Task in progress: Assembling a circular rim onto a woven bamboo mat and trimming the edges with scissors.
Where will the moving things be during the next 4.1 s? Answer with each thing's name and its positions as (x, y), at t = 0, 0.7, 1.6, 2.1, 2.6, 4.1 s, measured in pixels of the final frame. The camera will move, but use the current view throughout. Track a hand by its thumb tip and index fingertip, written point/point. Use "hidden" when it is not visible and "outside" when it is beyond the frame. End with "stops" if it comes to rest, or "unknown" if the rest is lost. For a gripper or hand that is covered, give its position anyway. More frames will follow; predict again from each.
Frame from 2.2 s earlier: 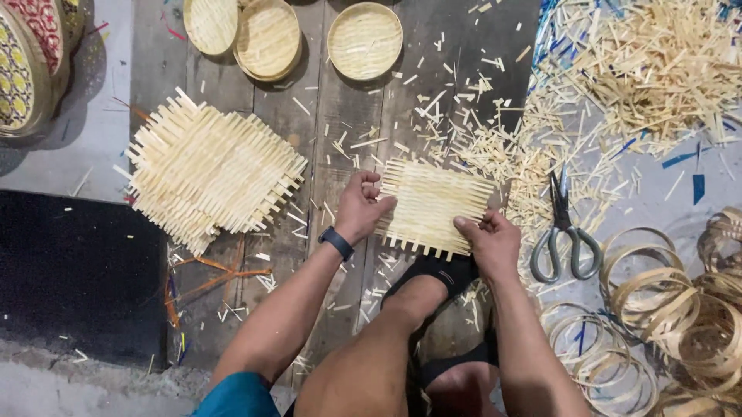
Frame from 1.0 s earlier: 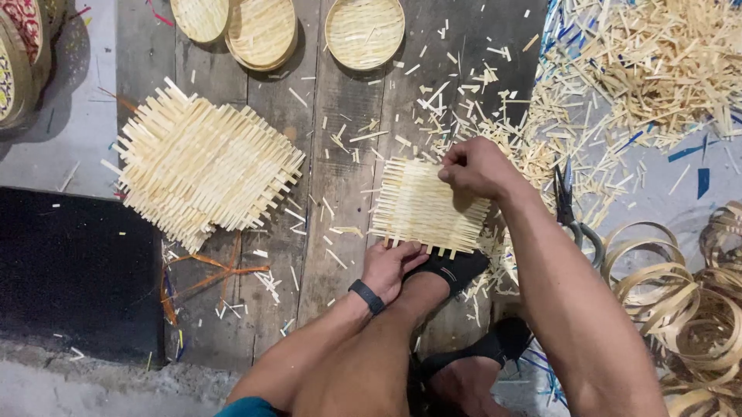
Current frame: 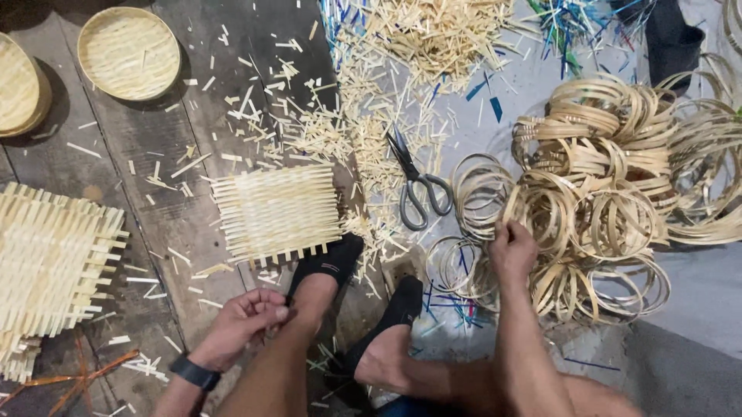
bamboo rim ring: (540, 220) (570, 224) (334, 296) (308, 254) (304, 244) (283, 226)
left hand: (277, 307)/(281, 297) (311, 290)/(310, 283) (301, 194)/(337, 226) (277, 191)/(307, 231) (274, 199)/(268, 221) (242, 227)/(237, 222)
right hand: (496, 225)/(498, 231) (608, 246)/(597, 250) (313, 252)/(313, 238) (318, 217)/(322, 203) (334, 191)/(349, 219) (316, 214)/(321, 205)

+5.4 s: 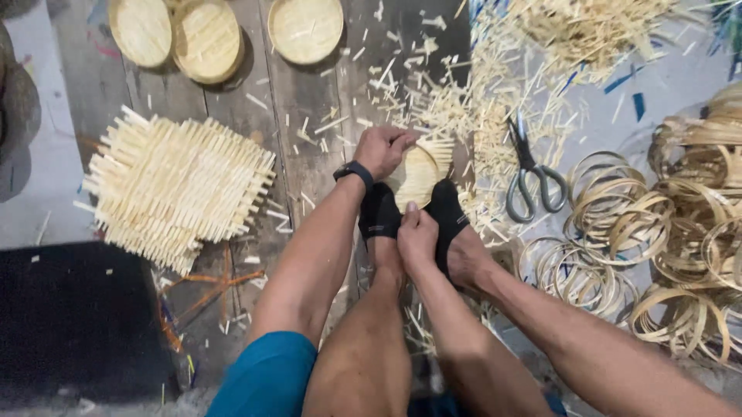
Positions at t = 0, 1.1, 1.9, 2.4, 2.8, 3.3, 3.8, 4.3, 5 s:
woven bamboo mat: (420, 174) (420, 174) (380, 169) (448, 127) hidden hidden hidden hidden hidden
bamboo rim ring: (415, 174) (415, 181) (381, 171) (438, 134) (412, 159) (414, 161) (422, 146) (425, 154) (424, 155)
large metal scissors: (530, 171) (530, 171) (530, 171) (523, 173) (513, 186) (514, 182) (503, 183) (494, 180) (490, 172)
round wooden mold block: hidden hidden hidden (425, 134) (415, 161) (415, 163) (423, 149) (429, 154) (430, 156)
left hand: (412, 138)/(410, 135) (414, 135)/(408, 135) (359, 152)/(359, 157) (412, 160)/(418, 151) (434, 175)/(412, 135) (426, 192)/(426, 150) (434, 171)/(418, 130) (443, 171)/(418, 133) (444, 177)/(446, 137)
right hand: (411, 207)/(406, 225) (436, 168)/(440, 168) (376, 136)/(383, 140) (533, 192)/(544, 189) (513, 218)/(522, 208) (480, 205)/(486, 202) (492, 200)/(515, 211) (496, 199)/(514, 196) (502, 183)/(517, 182)

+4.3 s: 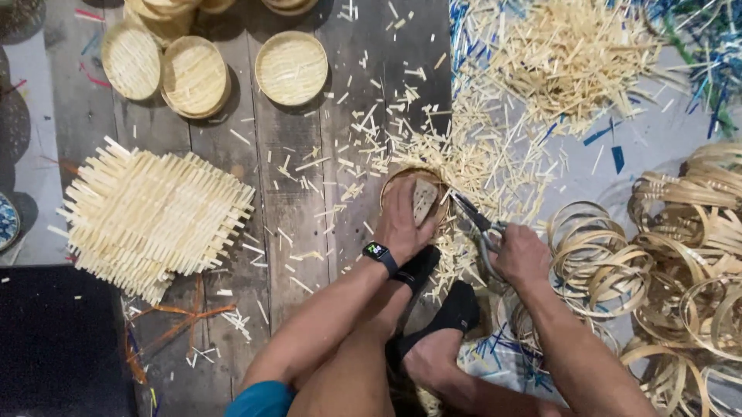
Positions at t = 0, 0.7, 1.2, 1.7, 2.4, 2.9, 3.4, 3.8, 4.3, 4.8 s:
bamboo rim ring: (415, 200) (414, 201) (416, 198) (412, 194) (413, 195) (408, 199) (422, 214) (421, 216) (410, 209) (387, 201)
large metal scissors: (485, 227) (480, 219) (501, 217) (494, 220) (473, 208) (485, 211) (508, 210) stops
round wooden mold block: (420, 200) (420, 203) (421, 201) (418, 198) (417, 199) (415, 202) (423, 221) (422, 222) (413, 209) (406, 219)
left hand: (433, 218)/(410, 180) (433, 224)/(436, 187) (437, 228)/(445, 198) (437, 220)/(413, 173) (416, 222)/(428, 185) (418, 227)/(432, 199) (425, 183)/(423, 181) (423, 184)/(423, 182) (378, 213)/(386, 214) (396, 197)/(396, 191)
right hand: (486, 246)/(504, 243) (492, 231)/(507, 230) (499, 235)/(515, 244) (490, 234)/(518, 233) (478, 229)/(504, 230) (489, 229)/(509, 228) (460, 221)/(465, 206) (450, 209)/(450, 213) (443, 220)/(434, 224) (421, 214)/(430, 210)

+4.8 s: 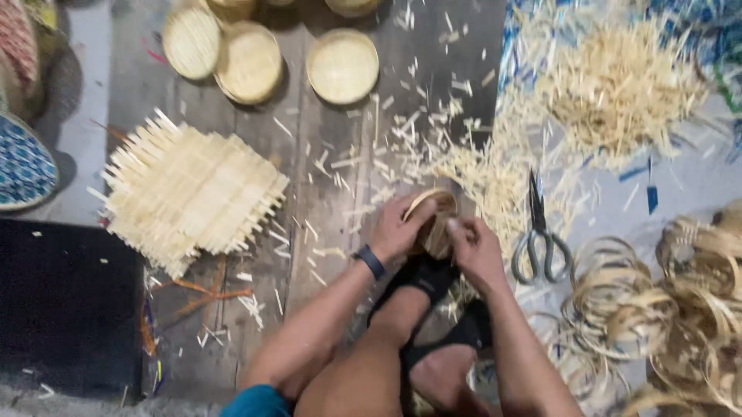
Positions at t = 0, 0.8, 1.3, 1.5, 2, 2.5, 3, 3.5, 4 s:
woven bamboo mat: (427, 206) (321, 64) outside outside hidden hidden hidden hidden hidden
woven bamboo mat: (218, 192) (218, 192) (218, 192) (218, 192) (193, 194) (200, 199) (410, 210) stops
bamboo rim ring: (429, 208) (321, 64) outside outside hidden hidden hidden hidden hidden
round wooden mold block: (435, 228) (479, 240) (414, 232) (402, 224) (397, 219) (408, 219) hidden hidden hidden
left hand: (430, 205)/(428, 199) (284, 92)/(311, 87) (393, 214)/(393, 213) (323, 208)/(316, 184) (218, 234)/(183, 193) (200, 215)/(197, 216) (387, 274)/(391, 250) (374, 224)/(361, 215) (394, 252)/(397, 249)
right hand: (450, 225)/(458, 222) (510, 243)/(491, 233) (453, 221)/(436, 227) (424, 235)/(421, 228) (426, 238)/(414, 241) (437, 238)/(427, 244) (430, 226)/(438, 216) (429, 223)/(437, 211) (426, 228)/(436, 215)

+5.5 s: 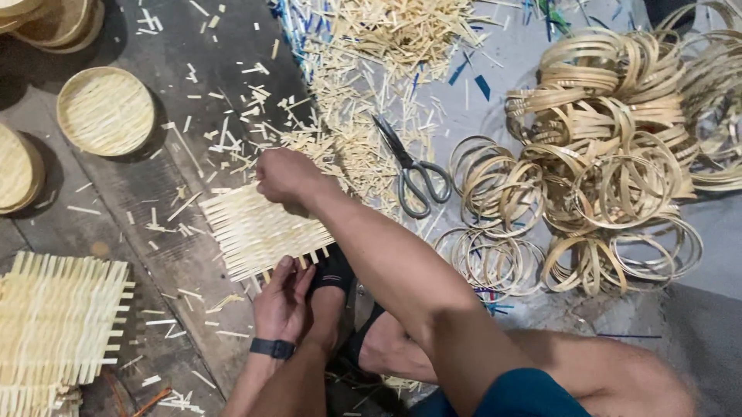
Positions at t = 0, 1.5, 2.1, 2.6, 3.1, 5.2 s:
woven bamboo mat: (269, 227) (201, 270) stops
bamboo rim ring: hidden (324, 312) (284, 237) (286, 257) (264, 235) hidden
left hand: (287, 263)/(288, 263) (275, 218)/(305, 259) (203, 226)/(232, 233) (245, 230)/(250, 251) (221, 244)/(216, 242) unknown
right hand: (265, 187)/(263, 178) (310, 275)/(298, 262) (336, 213)/(323, 224) (319, 204)/(323, 229) (295, 215)/(300, 207) unknown

